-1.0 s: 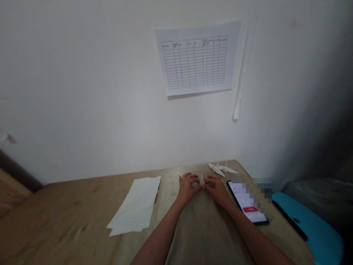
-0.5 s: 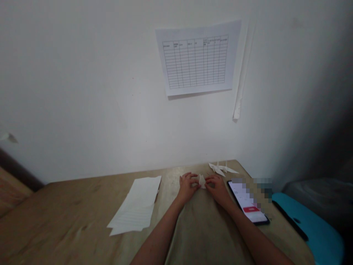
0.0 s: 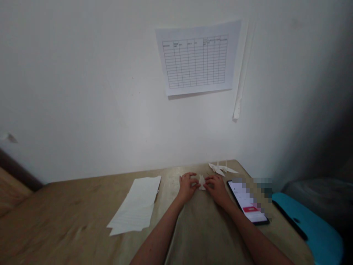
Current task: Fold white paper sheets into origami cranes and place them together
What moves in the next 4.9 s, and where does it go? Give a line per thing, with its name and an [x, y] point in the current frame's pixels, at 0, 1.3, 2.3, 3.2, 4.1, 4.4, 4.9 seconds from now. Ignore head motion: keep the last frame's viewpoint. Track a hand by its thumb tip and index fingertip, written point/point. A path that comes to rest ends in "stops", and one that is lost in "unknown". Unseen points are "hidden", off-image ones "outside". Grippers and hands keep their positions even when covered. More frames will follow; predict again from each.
left hand: [199, 185]/[199, 185] [199, 184]/[199, 183] [203, 188]/[201, 183] [200, 186]/[199, 187] [202, 188]/[204, 182] [202, 188]/[203, 181] [203, 189]/[202, 177]

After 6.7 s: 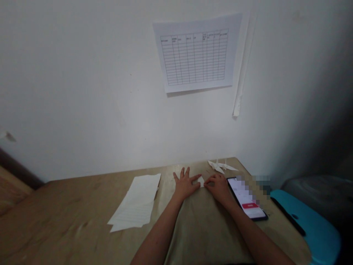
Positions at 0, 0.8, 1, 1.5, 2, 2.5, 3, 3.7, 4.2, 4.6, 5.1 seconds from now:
left hand: [201, 184]/[200, 175] [200, 188]/[202, 185] [200, 188]/[201, 182] [202, 184]/[200, 176] [201, 188]/[199, 176] [200, 186]/[200, 178] [199, 185]/[199, 179] [199, 185]/[199, 184] stops

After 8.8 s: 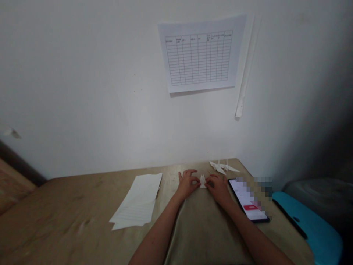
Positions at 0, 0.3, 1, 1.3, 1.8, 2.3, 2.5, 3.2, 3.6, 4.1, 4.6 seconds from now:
left hand: [199, 184]/[200, 184] [199, 185]/[200, 184] [202, 188]/[200, 187] [202, 189]/[199, 174] [201, 186]/[199, 185] [199, 183]/[200, 181] [197, 182]/[199, 179] [199, 183]/[199, 182] [204, 189]/[201, 180] [203, 188]/[201, 180] [202, 187]/[201, 184]
right hand: [208, 184]/[205, 183] [208, 184]/[205, 183] [206, 186]/[206, 183] [207, 186]/[205, 181] [208, 185]/[204, 181] [208, 182]/[205, 177] [211, 178]/[208, 174] [208, 183]/[206, 185] [208, 184]/[205, 181] [208, 185]/[207, 181] [208, 186]/[205, 183]

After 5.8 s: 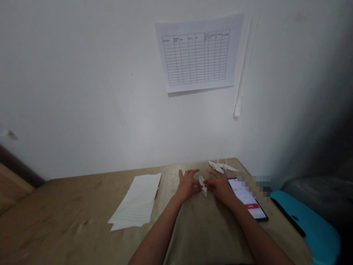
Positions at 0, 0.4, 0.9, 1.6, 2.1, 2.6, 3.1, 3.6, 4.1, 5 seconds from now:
left hand: [202, 191]/[202, 189] [202, 191]/[203, 188] [202, 191]/[203, 187] [202, 190]/[201, 187] [202, 190]/[203, 187] [202, 189]/[201, 187] [201, 187]/[200, 187] [204, 191]/[201, 187] [201, 186]/[200, 178] [205, 182]/[204, 178]
right hand: [209, 187]/[203, 186] [209, 186]/[203, 185] [208, 187]/[202, 186] [210, 184]/[205, 187] [208, 187]/[203, 187] [209, 186]/[204, 186] [207, 185]/[204, 186] [208, 185]/[205, 185] [208, 187]/[205, 181] [208, 178]/[207, 175]

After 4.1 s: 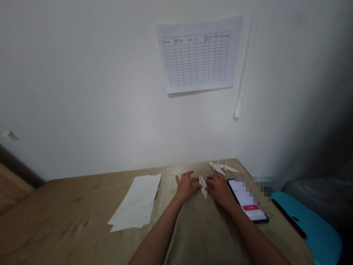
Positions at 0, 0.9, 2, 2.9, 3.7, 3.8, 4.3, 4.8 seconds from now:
left hand: [201, 187]/[200, 179] [205, 183]/[205, 179] [205, 183]/[204, 181] stops
right hand: [208, 188]/[205, 182] [208, 178]/[208, 176] [206, 179]/[205, 179] [205, 182]/[205, 181] stops

